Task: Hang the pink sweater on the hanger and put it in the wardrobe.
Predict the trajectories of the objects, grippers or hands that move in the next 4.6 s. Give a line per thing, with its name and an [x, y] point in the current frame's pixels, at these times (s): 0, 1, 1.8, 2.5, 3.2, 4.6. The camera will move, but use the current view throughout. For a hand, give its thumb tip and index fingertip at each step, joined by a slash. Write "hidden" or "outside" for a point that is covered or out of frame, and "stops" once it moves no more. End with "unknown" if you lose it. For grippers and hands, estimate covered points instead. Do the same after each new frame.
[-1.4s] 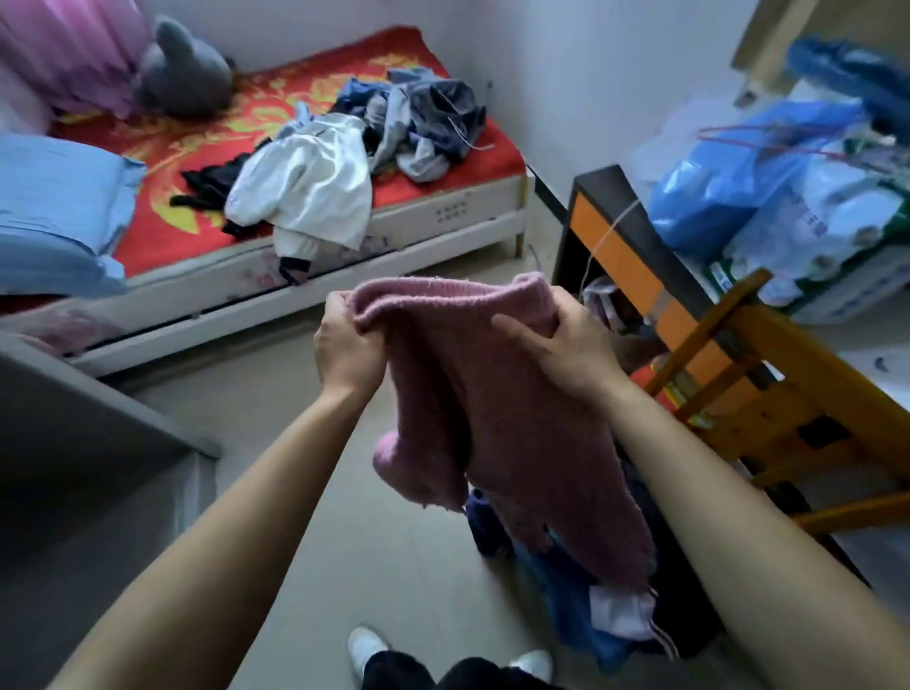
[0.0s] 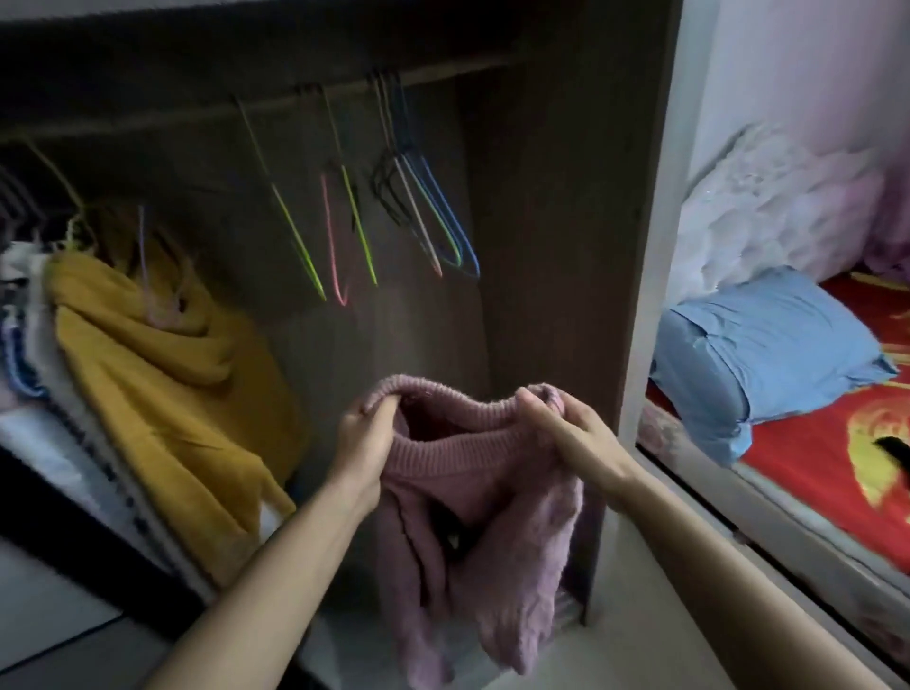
pink cable-knit sweater: [476, 519] [223, 456] [285, 465] [386, 535] [354, 488] [347, 457]
lime green hanger: [287, 221] [287, 221] [290, 264] [465, 366] [516, 397] [451, 318]
left hand: [395, 396]/[404, 400] [223, 337]/[230, 341] [261, 324]/[275, 327] [365, 399]/[361, 381] [324, 361]/[325, 351] [340, 263]/[337, 283]
right hand: [520, 395]/[508, 401] [295, 259]/[313, 221] [347, 329]/[352, 342] [453, 322]/[439, 337] [479, 365]/[478, 398] [434, 364]/[447, 332]

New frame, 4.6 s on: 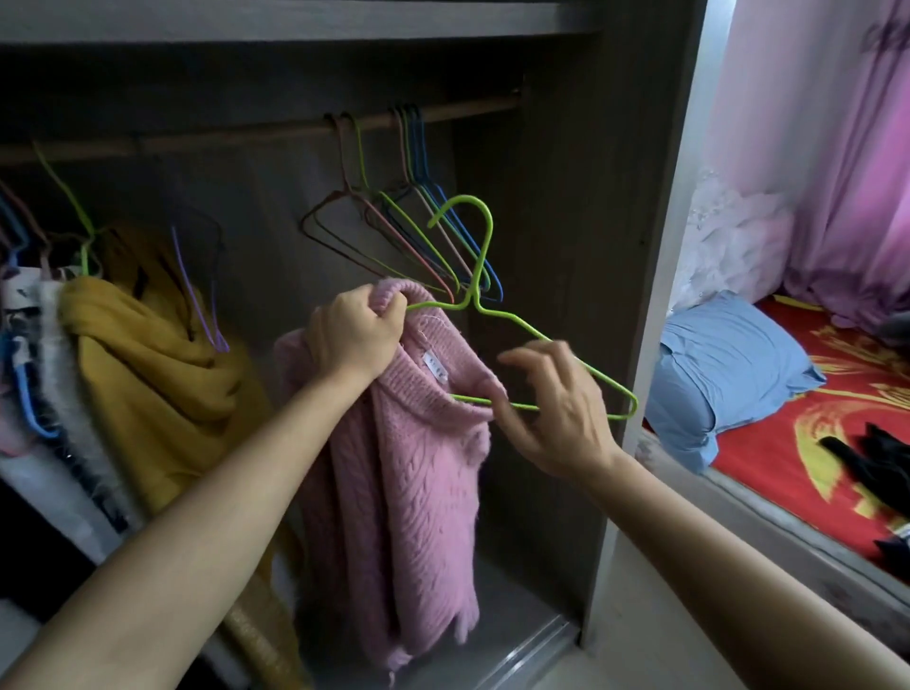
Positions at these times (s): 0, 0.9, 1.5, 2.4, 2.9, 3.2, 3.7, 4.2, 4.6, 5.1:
pink cable-knit sweater: [405, 484] [422, 489] [467, 489] [451, 479] [460, 483] [463, 493] [467, 495] [455, 479] [470, 458] [454, 449]
lime green hanger: [476, 341] [469, 320] [421, 332] [396, 346] [413, 352] [435, 368] [461, 366] [448, 339] [468, 344] [414, 295]
left hand: [393, 290]/[381, 310] [385, 287]/[388, 314] [390, 311]/[407, 322] [368, 321]/[370, 336] [392, 329]/[389, 348] [414, 342]/[400, 363] [416, 328]/[409, 362] [393, 344]/[389, 365] [380, 323]/[383, 342] [355, 310]/[342, 326]
right hand: [496, 383]/[507, 352] [471, 439]/[481, 410] [562, 377]/[555, 405] [561, 407]/[559, 377] [541, 404]/[525, 374] [500, 391]/[501, 371] [504, 359]/[501, 352] [491, 327]/[491, 324] [510, 337]/[510, 342] [503, 309]/[518, 307]

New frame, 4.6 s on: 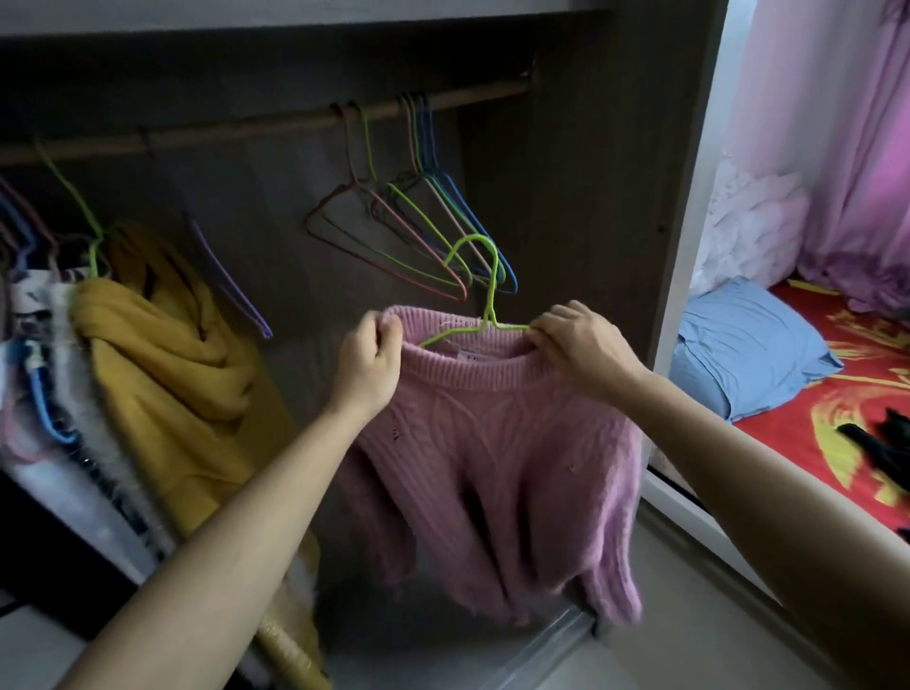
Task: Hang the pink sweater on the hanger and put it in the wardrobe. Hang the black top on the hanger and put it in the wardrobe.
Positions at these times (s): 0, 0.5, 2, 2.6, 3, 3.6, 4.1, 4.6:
pink cable-knit sweater: [491, 455] [476, 447] [292, 396] [317, 428] [317, 428] hidden hidden hidden
lime green hanger: [488, 339] [432, 288] [196, 214] [219, 227] hidden hidden hidden hidden
left hand: [395, 318]/[397, 337] [370, 305]/[356, 322] [156, 195]/[125, 135] [407, 256]/[387, 201] [741, 411]/[745, 339] unknown
right hand: [528, 330]/[528, 335] [522, 302]/[536, 298] [255, 269]/[272, 264] [524, 303]/[541, 253] outside unknown

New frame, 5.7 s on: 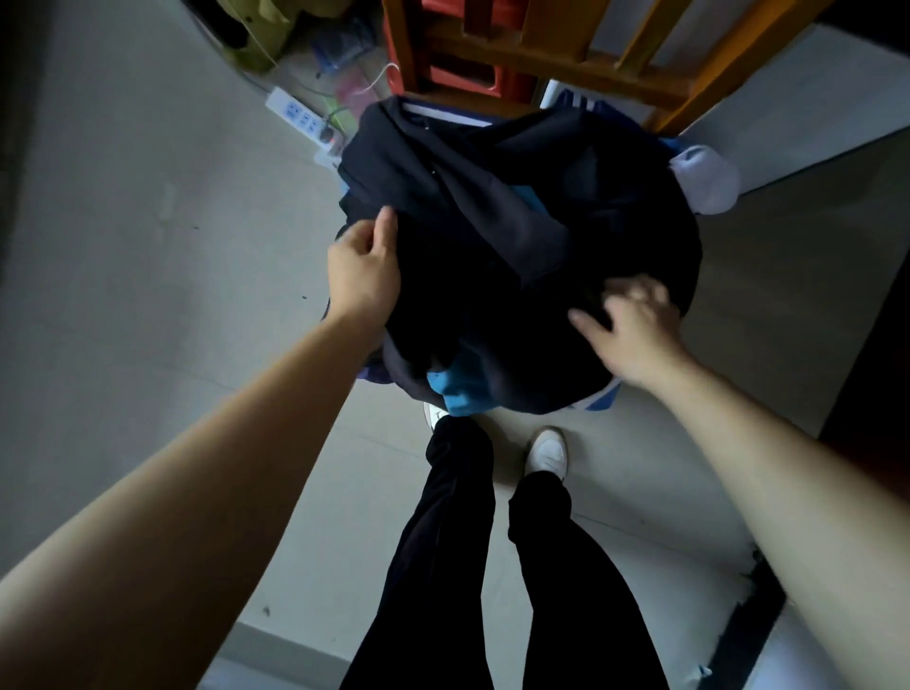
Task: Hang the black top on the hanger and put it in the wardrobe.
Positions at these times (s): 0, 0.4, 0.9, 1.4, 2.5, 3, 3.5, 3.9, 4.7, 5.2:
black and teal top: [512, 256] [598, 106] hidden hidden hidden hidden hidden hidden hidden hidden
left hand: [385, 209]/[397, 248] outside unknown
right hand: [571, 314]/[600, 305] outside unknown

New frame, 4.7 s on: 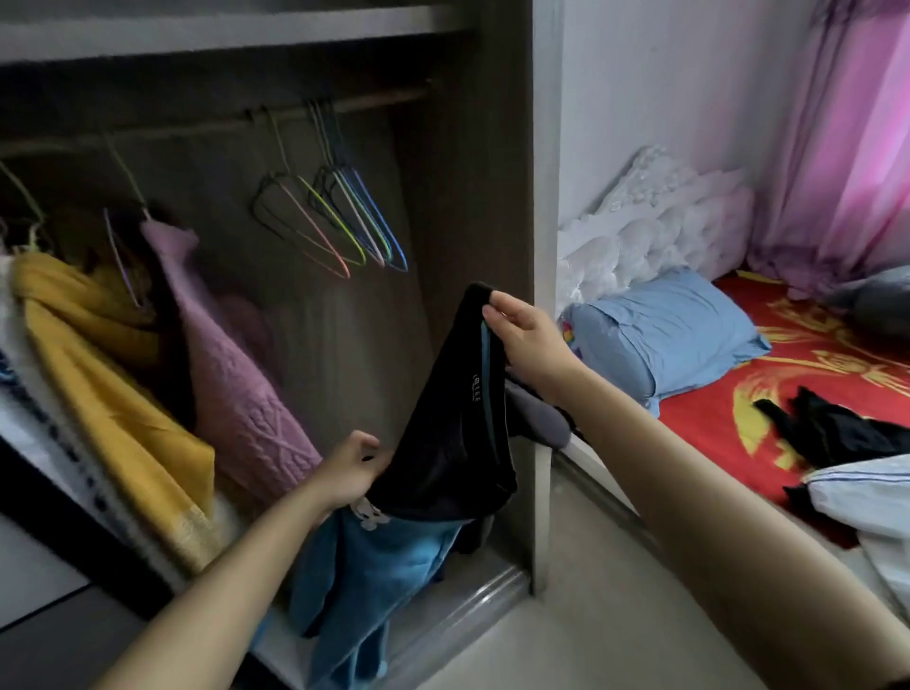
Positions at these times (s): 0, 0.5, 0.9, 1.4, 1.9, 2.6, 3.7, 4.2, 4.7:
black and teal top: [427, 484] [453, 500] [419, 500] [333, 445] [292, 448] [304, 411] [268, 417] [291, 440] [344, 440]
pink hanger: [296, 221] [296, 221] [296, 221] [296, 221] [296, 221] [296, 221] [267, 194] [300, 280] [370, 324]
left hand: [393, 449]/[382, 444] [355, 284]/[357, 287] [416, 387]/[434, 366] [308, 319]/[301, 325] [220, 351]/[229, 358] [222, 321]/[227, 327] [216, 305]/[207, 291] [246, 319]/[258, 313] [295, 341]/[308, 324]
right hand: [484, 312]/[477, 304] [429, 338]/[422, 334] [403, 321]/[387, 317] [390, 401]/[395, 400] [303, 264]/[315, 286] [319, 236]/[336, 259] [321, 207]/[325, 227] [367, 327]/[376, 364] [367, 291]/[371, 317]

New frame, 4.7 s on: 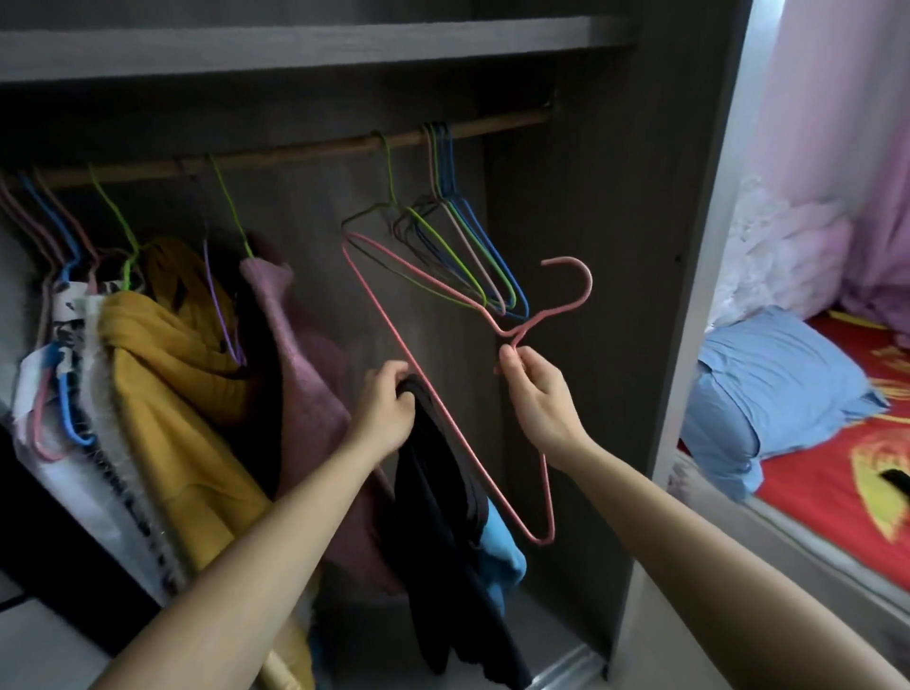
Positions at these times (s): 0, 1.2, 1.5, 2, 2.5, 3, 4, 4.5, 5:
black and teal top: [455, 526] [468, 523] [499, 491] [500, 471] [479, 508] [456, 496] [493, 503] [542, 509] [515, 524]
pink hanger: [476, 377] [536, 487] [523, 438] [552, 386] [522, 377] [513, 347] [487, 341] [543, 355] [562, 375]
left hand: [399, 398]/[412, 377] [457, 392]/[458, 387] [482, 351]/[470, 351] [496, 332]/[497, 288] [474, 337]/[476, 329] [462, 308]/[457, 304] [445, 321]/[436, 312] [499, 346]/[502, 337] [463, 337]/[462, 330]
right hand: [504, 350]/[501, 379] [537, 448]/[543, 488] [535, 401]/[532, 440] [561, 348]/[552, 386] [577, 390]/[583, 375] [550, 476]/[554, 432] [668, 440]/[669, 438] [604, 368]/[601, 360] [607, 385]/[618, 391]

